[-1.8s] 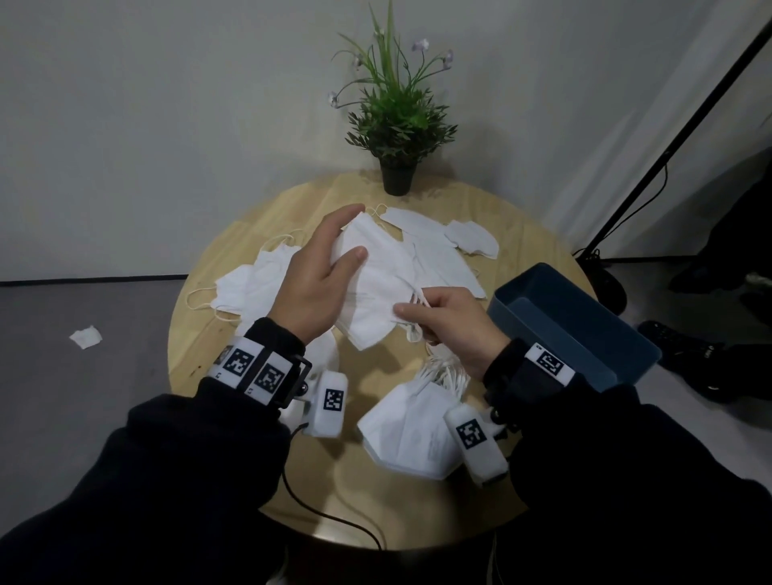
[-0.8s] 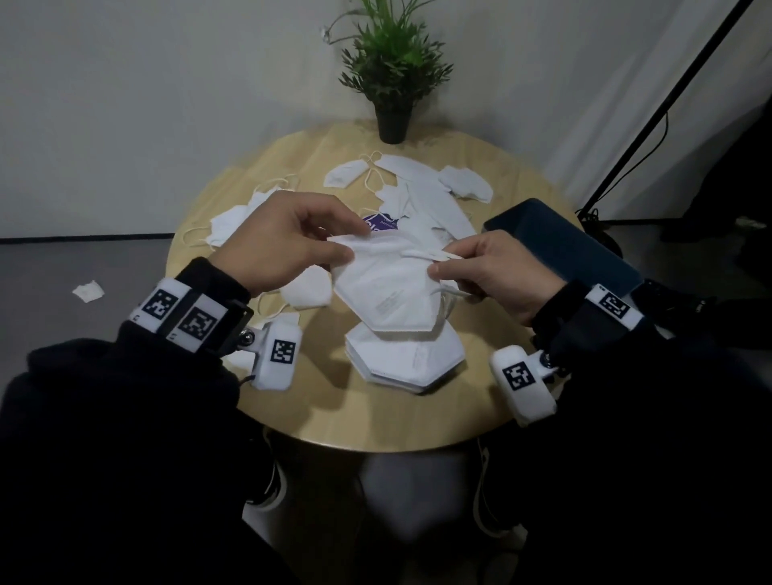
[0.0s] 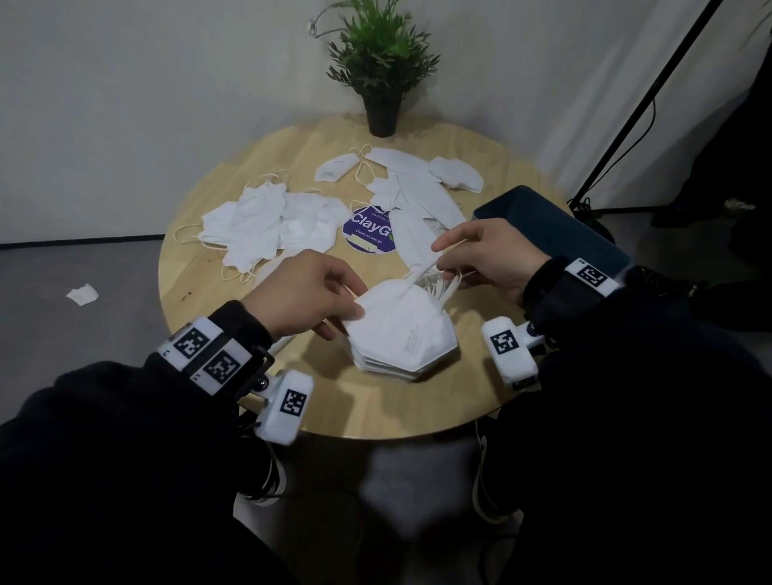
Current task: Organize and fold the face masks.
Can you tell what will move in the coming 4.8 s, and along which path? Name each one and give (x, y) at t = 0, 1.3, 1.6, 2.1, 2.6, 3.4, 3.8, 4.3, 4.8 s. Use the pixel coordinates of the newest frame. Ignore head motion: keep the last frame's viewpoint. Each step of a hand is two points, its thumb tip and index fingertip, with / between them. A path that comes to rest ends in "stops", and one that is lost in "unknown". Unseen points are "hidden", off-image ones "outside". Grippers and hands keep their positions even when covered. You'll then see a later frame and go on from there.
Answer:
white folded KN95 mask: (401, 321) (403, 324) (400, 324) (400, 336) (390, 330) stops
white creased folded mask: (311, 221) (311, 221) (311, 221) (311, 221) (316, 214) (362, 134) (367, 164) (374, 167) (405, 162)
left hand: (356, 313)/(360, 300) (363, 359)/(351, 314) (359, 350)/(372, 275) (380, 330)/(388, 316) (326, 245)/(311, 219) (348, 161)/(363, 135) (326, 143)/(334, 170) (318, 127)/(334, 135) (273, 244)/(242, 209)
right hand: (444, 264)/(438, 254) (449, 357)/(453, 343) (465, 326)/(468, 319) (418, 332)/(406, 317) (408, 207)/(407, 227) (403, 187)/(413, 179) (397, 196)/(408, 193) (383, 185)/(391, 178) (409, 184)/(411, 175)

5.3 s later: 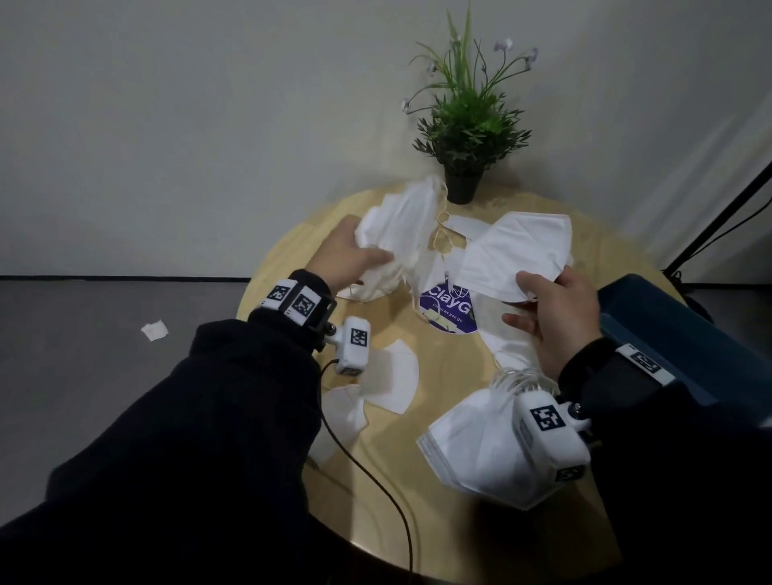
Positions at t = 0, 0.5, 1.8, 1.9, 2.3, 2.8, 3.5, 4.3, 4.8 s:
white creased folded mask: (516, 255) (523, 254) (503, 285) (514, 285) (511, 282) (528, 304) (540, 314) stops
white folded KN95 mask: hidden (370, 279) (416, 242) (442, 298) (436, 244) (481, 265) (443, 262) (471, 314) (481, 372)
long white fish-shaped mask: (401, 239) (432, 317) stops
small white folded mask: (392, 220) (410, 253) stops
left hand: (391, 252)/(373, 234) (354, 266)/(338, 254) (365, 204)/(368, 221) (408, 240)/(402, 250) (387, 248)/(379, 244) (440, 280)/(423, 277) (399, 276)/(381, 250) (440, 278)/(441, 264) (422, 366)/(424, 363)
right hand: (521, 274)/(521, 268) (526, 276)/(534, 285) (500, 294)/(502, 294) (494, 295)/(493, 296) (495, 293)/(496, 294) (487, 286)/(478, 267) (533, 250)/(528, 274) (500, 315)/(517, 329) (557, 316)/(563, 306)

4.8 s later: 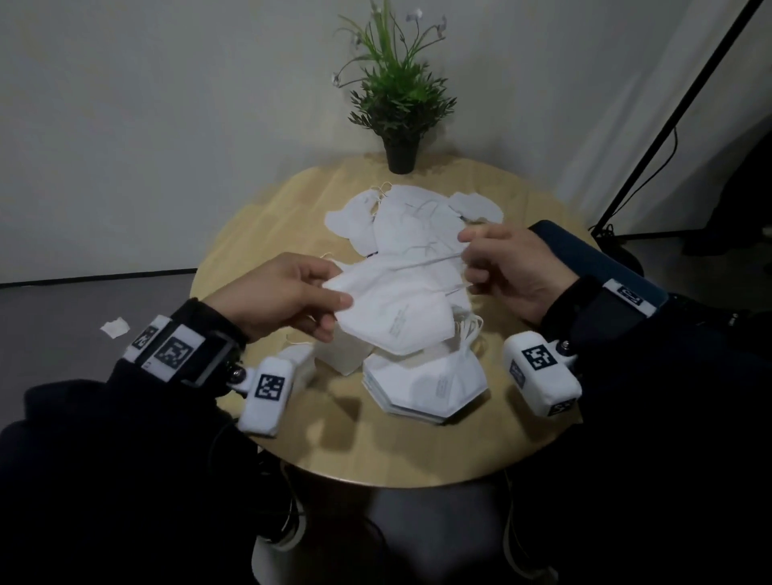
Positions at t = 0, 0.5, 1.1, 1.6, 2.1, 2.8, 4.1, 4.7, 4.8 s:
white folded KN95 mask: (396, 304) (428, 370) (430, 370) (433, 371) (421, 376) (426, 375) (426, 375) hidden hidden
white folded KN95 mask: (321, 283) (321, 283) (321, 283) (321, 283) (320, 283) (311, 253) (389, 274) (421, 355) (427, 367)
left hand: (349, 306)/(351, 304) (390, 379)/(377, 353) (391, 378)/(373, 348) (394, 378)/(377, 335) (308, 281)/(309, 283) (303, 261)/(298, 259) (376, 246)/(394, 230) (380, 346)/(377, 352) (388, 358)/(380, 367)
right hand: (463, 254)/(465, 244) (482, 311)/(476, 296) (468, 292)/(468, 278) (440, 292)/(450, 288) (425, 363)/(418, 355) (452, 238)/(452, 261) (407, 286)/(410, 290) (474, 295)/(466, 277) (473, 307)/(468, 289)

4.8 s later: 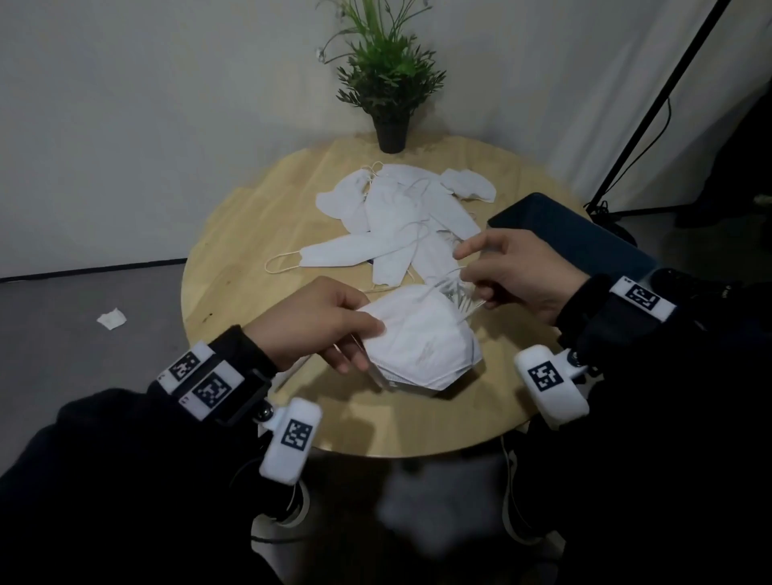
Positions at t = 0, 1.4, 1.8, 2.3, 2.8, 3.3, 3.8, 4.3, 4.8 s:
stack of white folded masks: (422, 356) (421, 345) (421, 309) (423, 307) (414, 321) (413, 332) (422, 331) (408, 353) (408, 310)
left hand: (380, 330)/(373, 339) (403, 382)/(397, 318) (426, 365)/(385, 262) (415, 358)/(403, 279) (406, 348)/(415, 335) (412, 351)/(425, 344) (413, 363)/(402, 293) (379, 381)/(409, 335) (396, 348)/(382, 277)
right hand: (464, 278)/(459, 261) (430, 377)/(412, 328) (407, 332)/(425, 281) (416, 318)/(426, 253) (466, 223)/(465, 264) (427, 345)/(420, 318) (416, 283)/(419, 254) (437, 271)/(439, 273) (419, 350)/(406, 257)

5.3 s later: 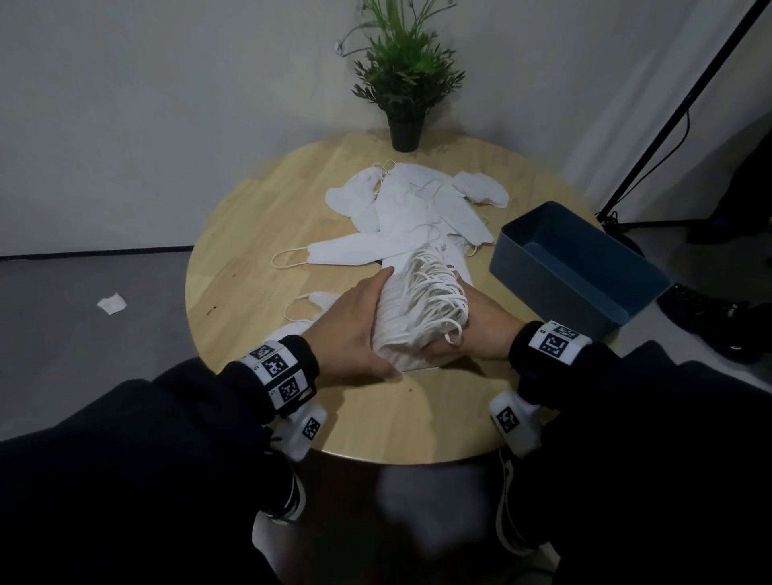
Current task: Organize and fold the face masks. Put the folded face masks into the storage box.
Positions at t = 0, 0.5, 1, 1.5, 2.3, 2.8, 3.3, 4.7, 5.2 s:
stack of white folded masks: (417, 314) (421, 310) (424, 310) (413, 208) (467, 274) (454, 299) (447, 294) (449, 297) (476, 294)
blue plastic storage box: (577, 269) (577, 269) (577, 269) (599, 261) (494, 338) (494, 338) (469, 321) (469, 327) (492, 322)
left hand: (406, 374)/(389, 267) (409, 365)/(398, 263) (422, 340)/(412, 288) (421, 220)/(426, 222) (455, 321)/(443, 240) (447, 287)/(409, 239) (407, 242)/(422, 275) (403, 274)/(410, 291) (429, 256)/(444, 279)
right hand: (421, 355)/(423, 280) (412, 345)/(414, 283) (414, 319)/(421, 279) (537, 277)/(519, 269) (490, 314)/(490, 321) (523, 242)/(519, 259) (467, 246)/(458, 268) (478, 249)/(450, 276) (509, 244)/(481, 269)

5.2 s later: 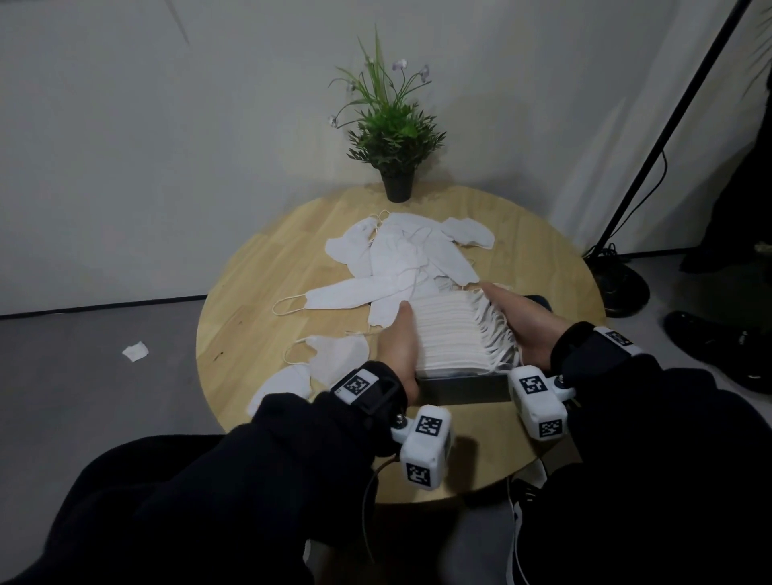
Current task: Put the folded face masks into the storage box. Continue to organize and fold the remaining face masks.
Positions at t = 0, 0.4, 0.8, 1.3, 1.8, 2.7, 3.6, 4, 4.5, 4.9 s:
stack of white folded masks: (460, 333) (527, 306) (542, 307) stops
blue plastic storage box: (479, 359) (537, 337) (575, 325) stops
long white fish-shaped mask: (356, 292) (356, 292) (356, 292) (356, 292) (398, 277) (389, 311) (388, 274) (375, 293) (317, 257) (363, 270)
long white fish-shaped mask: (388, 305) (388, 305) (388, 305) (382, 308) (396, 296) (384, 323) (402, 279) (394, 294) (404, 294) (394, 288)
small white curved mask: (338, 358) (338, 358) (338, 358) (338, 358) (355, 313) (303, 288) hidden hidden (324, 328) hidden
left hand: (410, 300)/(427, 320) (467, 283)/(477, 299) (339, 334)/(337, 321) (319, 350)/(308, 312) (340, 314)/(337, 282) (307, 278)/(285, 237) (378, 295)/(380, 283) (367, 306)/(366, 278) (306, 251)/(299, 243) (368, 285)/(364, 282)
right hand: (482, 286)/(460, 310) (557, 243)/(556, 273) (434, 288)/(428, 282) (390, 307)/(385, 294) (407, 296)/(419, 275) (391, 321)/(390, 308) (397, 294)/(387, 288) (379, 288)/(379, 286) (414, 279)/(410, 280) (387, 291)/(380, 272)

